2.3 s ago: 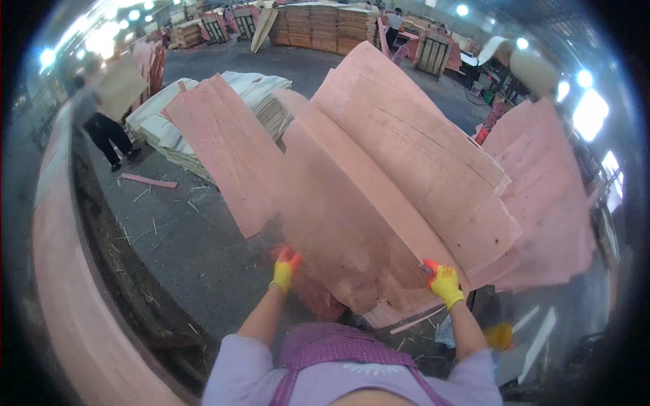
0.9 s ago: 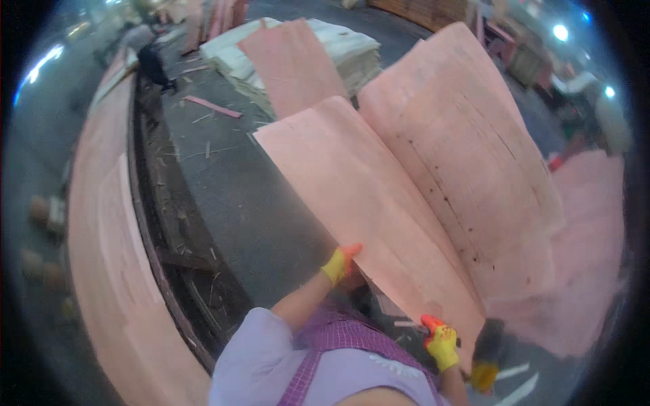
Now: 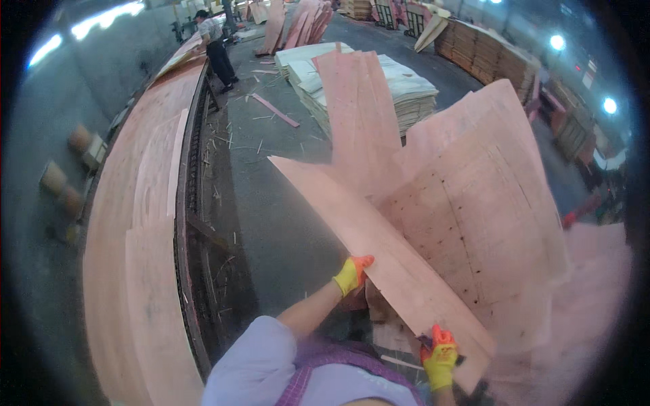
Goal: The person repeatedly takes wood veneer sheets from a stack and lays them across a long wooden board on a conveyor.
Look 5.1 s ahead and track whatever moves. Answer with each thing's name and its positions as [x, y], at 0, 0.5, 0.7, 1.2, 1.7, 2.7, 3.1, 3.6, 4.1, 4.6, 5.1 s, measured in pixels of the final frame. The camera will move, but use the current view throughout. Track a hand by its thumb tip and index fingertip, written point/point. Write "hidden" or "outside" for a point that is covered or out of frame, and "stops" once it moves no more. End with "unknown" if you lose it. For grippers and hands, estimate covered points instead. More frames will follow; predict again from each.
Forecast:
pink veneer sheet with dark streak: [391, 259] [343, 255] [331, 251] [240, 209] [93, 345] outside outside outside outside outside outside
small metal utility knife: [429, 345] [420, 333] [414, 337] [345, 353] [253, 400] outside outside [151, 402] outside outside [163, 395]
left hand: [373, 262]/[376, 257] [363, 247]/[364, 252] [361, 242]/[360, 250] [200, 298]/[190, 281] outside unknown
right hand: [428, 351]/[437, 330] [429, 343]/[427, 331] [419, 346]/[418, 331] [346, 355]/[332, 338] outside outside outside [140, 397]/[143, 395] outside outside/[158, 403] [164, 401]/[168, 400]

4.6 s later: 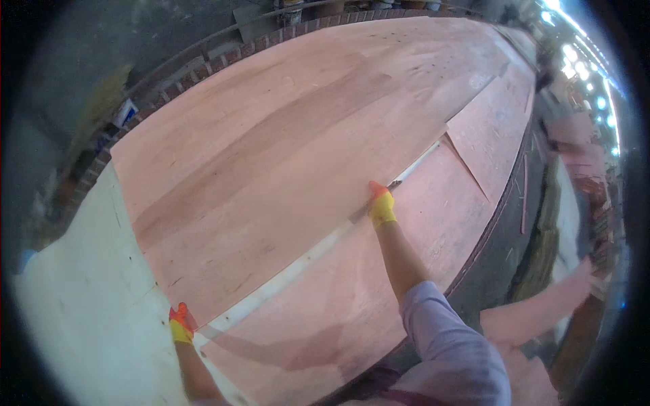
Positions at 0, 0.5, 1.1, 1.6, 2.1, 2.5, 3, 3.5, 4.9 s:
pink veneer sheet with dark streak: [269, 167] [290, 163] [255, 168] [274, 153] [251, 142] stops
pink veneer sheet with grey smudges: [361, 274] [361, 274] [361, 274] [361, 274] [361, 274] [361, 274] [338, 258] [347, 259] [334, 261]
small metal utility knife: [374, 201] [383, 187] [365, 180] [356, 338] outside outside [390, 368] [410, 314] [413, 273]
left hand: [182, 305]/[173, 297] [183, 300]/[181, 293] [180, 307]/[177, 303] [194, 291]/[188, 291] outside [173, 403]/[161, 398] [237, 371]/[244, 374] [218, 371]/[221, 369] [244, 362]/[244, 366]
right hand: [372, 183]/[374, 184] [371, 188]/[372, 192] [359, 168]/[357, 171] [346, 328]/[345, 309] [310, 402]/[312, 393] outside [382, 374]/[380, 361] [411, 301]/[421, 295] [399, 284]/[407, 277]

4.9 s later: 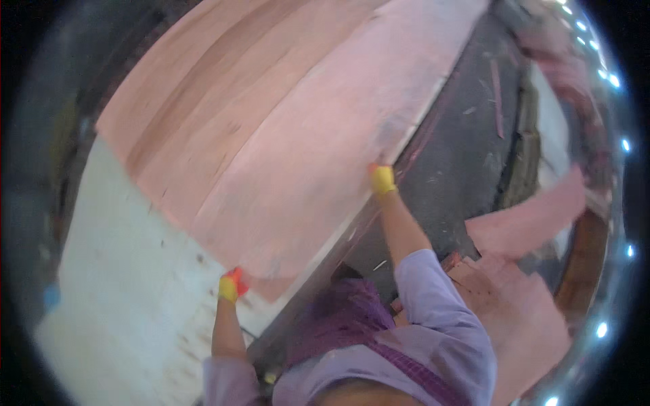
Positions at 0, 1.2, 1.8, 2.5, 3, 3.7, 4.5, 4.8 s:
pink veneer sheet with grey smudges: [310, 167] [300, 188] [324, 159] [516, 163] stops
thin pink veneer strip: hidden hidden hidden [586, 184] [586, 184] [586, 184] [575, 199] [570, 182]
bunch of narrow pink veneer sheets: [528, 221] [528, 221] [528, 221] [528, 221] [528, 221] [553, 216] [579, 207] [585, 208]
small metal utility knife: [380, 162] [379, 168] hidden hidden [505, 264] hidden hidden [580, 215]
left hand: [238, 269]/[240, 274] [245, 274]/[243, 281] [286, 296]/[292, 273] [275, 255]/[279, 244] [498, 188]/[497, 178] [561, 190]/[561, 188] [586, 198]/[586, 194] [574, 165]/[572, 162]
right hand: [368, 174]/[375, 167] [370, 176]/[374, 179] [351, 232]/[358, 229] [424, 311]/[422, 312] [504, 264]/[505, 261] [577, 207]/[580, 203] [580, 207]/[582, 204] [579, 219]/[582, 213]

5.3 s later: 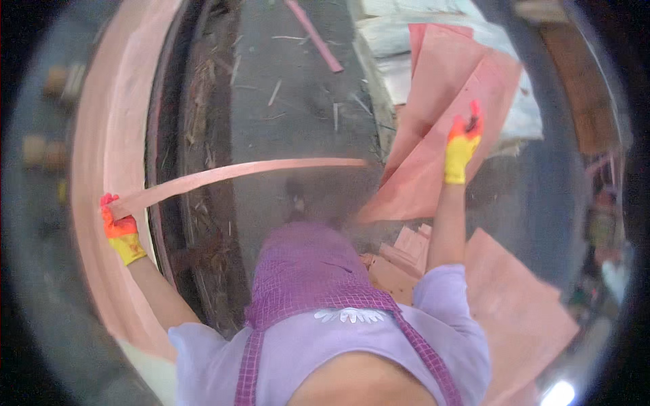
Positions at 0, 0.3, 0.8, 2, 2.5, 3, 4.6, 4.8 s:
thin pink veneer strip: [234, 171] [214, 223] [267, 242] [241, 262] [248, 213] [265, 210] hidden hidden
bunch of narrow pink veneer sheets: [447, 132] [509, 106] stops
small metal utility knife: [471, 125] [345, 171] [311, 137] [247, 139] [244, 146] [248, 143] [440, 310] [461, 334]
left hand: [103, 210]/[104, 198] [130, 322]/[126, 309] [241, 369]/[236, 363] [252, 340]/[258, 349] [257, 326]/[258, 332] [267, 325]/[274, 334] [262, 316]/[268, 324] [262, 310]/[261, 316]
right hand: [459, 121]/[468, 108] [336, 175]/[335, 169] [299, 121]/[292, 125] [222, 119]/[229, 124] [238, 136]/[243, 143] [243, 147]/[245, 147] [441, 311]/[438, 306] [438, 321]/[437, 317]

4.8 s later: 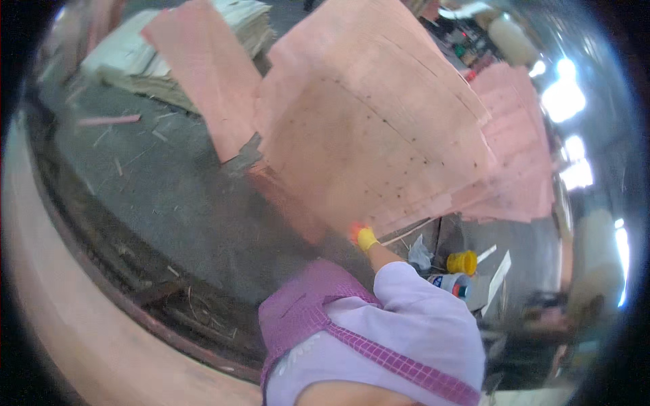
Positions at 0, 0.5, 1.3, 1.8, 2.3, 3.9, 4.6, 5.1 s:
pink veneer sheet with dark knots: [371, 137] [371, 137] [358, 119] [344, 102] [317, 104] outside outside outside
small metal utility knife: [380, 208] [450, 180] [449, 144] hidden hidden hidden [322, 399] [323, 398]
left hand: [261, 376]/[269, 380] [227, 280]/[219, 275] [417, 152]/[409, 136] [386, 149]/[384, 145] [353, 151]/[349, 145] outside outside [394, 396]/[388, 387]
right hand: [354, 228]/[351, 227] [448, 173]/[451, 167] [444, 140]/[447, 139] [401, 133]/[396, 129] [355, 121]/[347, 121] [172, 334]/[164, 337] [328, 401]/[327, 397] [323, 395]/[330, 392]

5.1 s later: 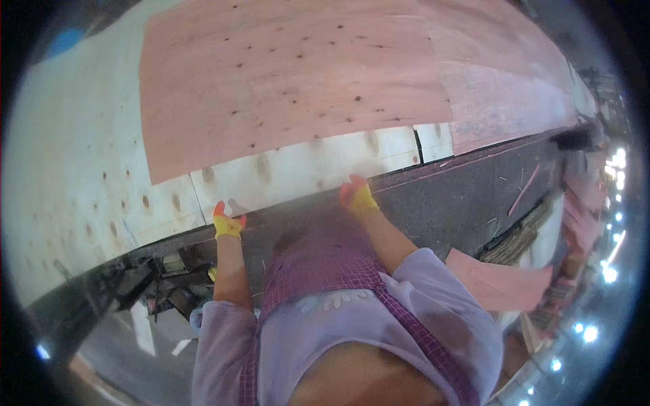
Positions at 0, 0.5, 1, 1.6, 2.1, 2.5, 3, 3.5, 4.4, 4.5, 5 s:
pink veneer sheet with dark knots: [289, 81] [289, 81] [289, 81] [297, 50] [306, 1] [284, 8] [271, 5] [296, 3] [298, 13] stops
small metal utility knife: [363, 180] [358, 180] [382, 149] [379, 115] [390, 60] [357, 70] [362, 70] [356, 70] [332, 266] [328, 286] [315, 360]
left hand: [220, 202]/[229, 204] [206, 206]/[215, 201] [200, 201]/[200, 203] [203, 155]/[205, 156] [200, 120]/[206, 117] [201, 84]/[202, 84] [200, 88]/[202, 88] [194, 89]/[199, 87] [242, 168]/[245, 132] [247, 157]/[251, 122] [263, 170]/[262, 163]
right hand: [352, 176]/[348, 185] [351, 176]/[350, 179] [377, 150]/[372, 156] [385, 98]/[392, 99] [394, 46]/[399, 45] [362, 55]/[365, 56] [365, 55]/[363, 57] [352, 64]/[354, 65] [344, 211]/[353, 204] [341, 264]/[352, 258] [315, 359]/[319, 357]

